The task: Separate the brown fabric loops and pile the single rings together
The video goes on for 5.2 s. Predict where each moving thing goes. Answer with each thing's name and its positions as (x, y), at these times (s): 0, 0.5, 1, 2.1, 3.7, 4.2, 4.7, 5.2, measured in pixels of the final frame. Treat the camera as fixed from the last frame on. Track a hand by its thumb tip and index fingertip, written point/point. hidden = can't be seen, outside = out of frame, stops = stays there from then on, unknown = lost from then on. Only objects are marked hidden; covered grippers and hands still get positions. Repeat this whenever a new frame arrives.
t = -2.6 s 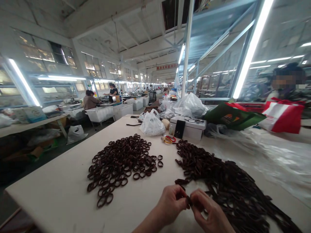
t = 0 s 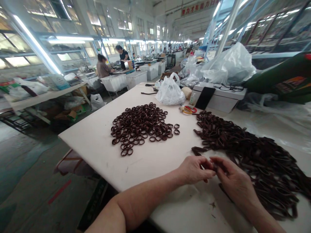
brown fabric loop: (214, 166) (206, 165) (211, 166) (202, 151) hidden hidden hidden hidden
left hand: (216, 176)/(214, 172) (204, 164)/(202, 160) (205, 167)/(205, 164) (201, 152)/(202, 151) unknown

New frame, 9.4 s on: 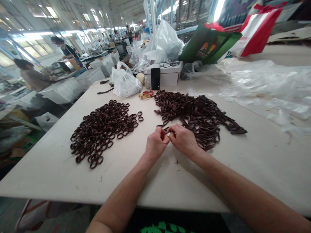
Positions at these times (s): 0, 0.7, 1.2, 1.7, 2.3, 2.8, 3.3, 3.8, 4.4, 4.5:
brown fabric loop: (168, 133) (162, 133) (133, 117) hidden hidden hidden hidden hidden hidden hidden
brown fabric loop: hidden hidden (167, 133) (163, 132) (167, 134) (170, 137) (166, 138) (165, 139) (170, 137) (170, 134)
left hand: (164, 136)/(164, 135) (159, 134)/(159, 132) (139, 123)/(133, 118) (167, 134)/(166, 136) (168, 136)/(164, 139) (170, 141)/(168, 141) (161, 138)/(163, 138) (165, 137)/(164, 140) (171, 138)/(169, 140) (171, 138)/(168, 138)
right hand: (172, 134)/(168, 133) (169, 134)/(170, 132) (171, 133)/(169, 133) (167, 134)/(164, 127) (167, 140)/(164, 134) (172, 136)/(169, 137) (171, 140)/(171, 142) (171, 144)/(170, 143) (174, 138)/(170, 135) (174, 138)/(170, 134)

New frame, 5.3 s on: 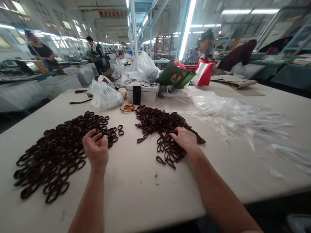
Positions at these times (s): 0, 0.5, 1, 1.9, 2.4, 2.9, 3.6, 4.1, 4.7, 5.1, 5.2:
brown fabric loop: (174, 133) (156, 135) (151, 146) (144, 151) (145, 150) (146, 148) hidden hidden hidden hidden hidden
brown fabric loop: hidden hidden hidden hidden hidden hidden hidden (153, 146) (149, 143) stops
left hand: (106, 136)/(95, 132) (140, 145)/(139, 141) (151, 149)/(148, 150) (143, 148)/(142, 150) unknown
right hand: (172, 133)/(176, 132) (161, 138)/(158, 132) (154, 142)/(149, 138) (151, 154)/(147, 152) unknown

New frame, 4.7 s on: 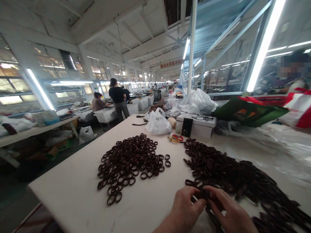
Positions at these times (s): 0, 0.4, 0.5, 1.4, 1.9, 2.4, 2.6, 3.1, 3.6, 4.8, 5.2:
brown fabric loop: (204, 195) (200, 193) (201, 194) (204, 203) (206, 206) (201, 206) (204, 203) (182, 181) hidden hidden hidden
brown fabric loop: hidden hidden hidden hidden hidden hidden hidden (211, 216) (208, 212) (200, 198) (202, 205)
left hand: (204, 203)/(205, 196) (201, 202)/(206, 200) (201, 202)/(205, 201) (206, 200)/(199, 205) (201, 209)/(201, 207) (199, 205)/(199, 205) (198, 204)/(200, 205) (178, 180)/(177, 179) (181, 178)/(177, 178) (197, 200)/(196, 200) (199, 205)/(200, 205)
right hand: (211, 200)/(205, 189) (208, 202)/(198, 188) (207, 203)/(198, 187) (208, 206)/(198, 193) (210, 205)/(206, 205) (207, 211)/(209, 215) (212, 208)/(210, 207) (212, 201)/(209, 198) (212, 214)/(206, 208) (210, 205)/(207, 208) (208, 209)/(208, 213)

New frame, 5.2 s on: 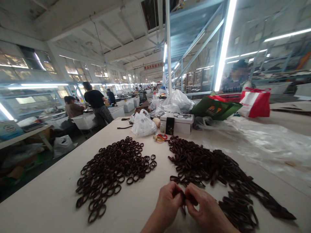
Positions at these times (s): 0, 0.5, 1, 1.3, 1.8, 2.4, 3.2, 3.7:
brown fabric loop: (184, 197) (186, 192) (184, 194) (153, 168) hidden hidden hidden hidden
brown fabric loop: (183, 210) (183, 210) (183, 210) (183, 210) (181, 207) (185, 196) (184, 201) (188, 197)
left hand: (181, 197)/(182, 197) (179, 196)/(181, 192) (183, 199)/(181, 194) (155, 170)/(150, 167) (163, 176)/(160, 167) (187, 199)/(181, 201) unknown
right hand: (189, 199)/(189, 202) (193, 194)/(189, 193) (187, 197)/(191, 202) (189, 190)/(187, 188) (186, 206)/(183, 207) (190, 198)/(184, 193) (183, 213)/(182, 204) (187, 200)/(184, 193)

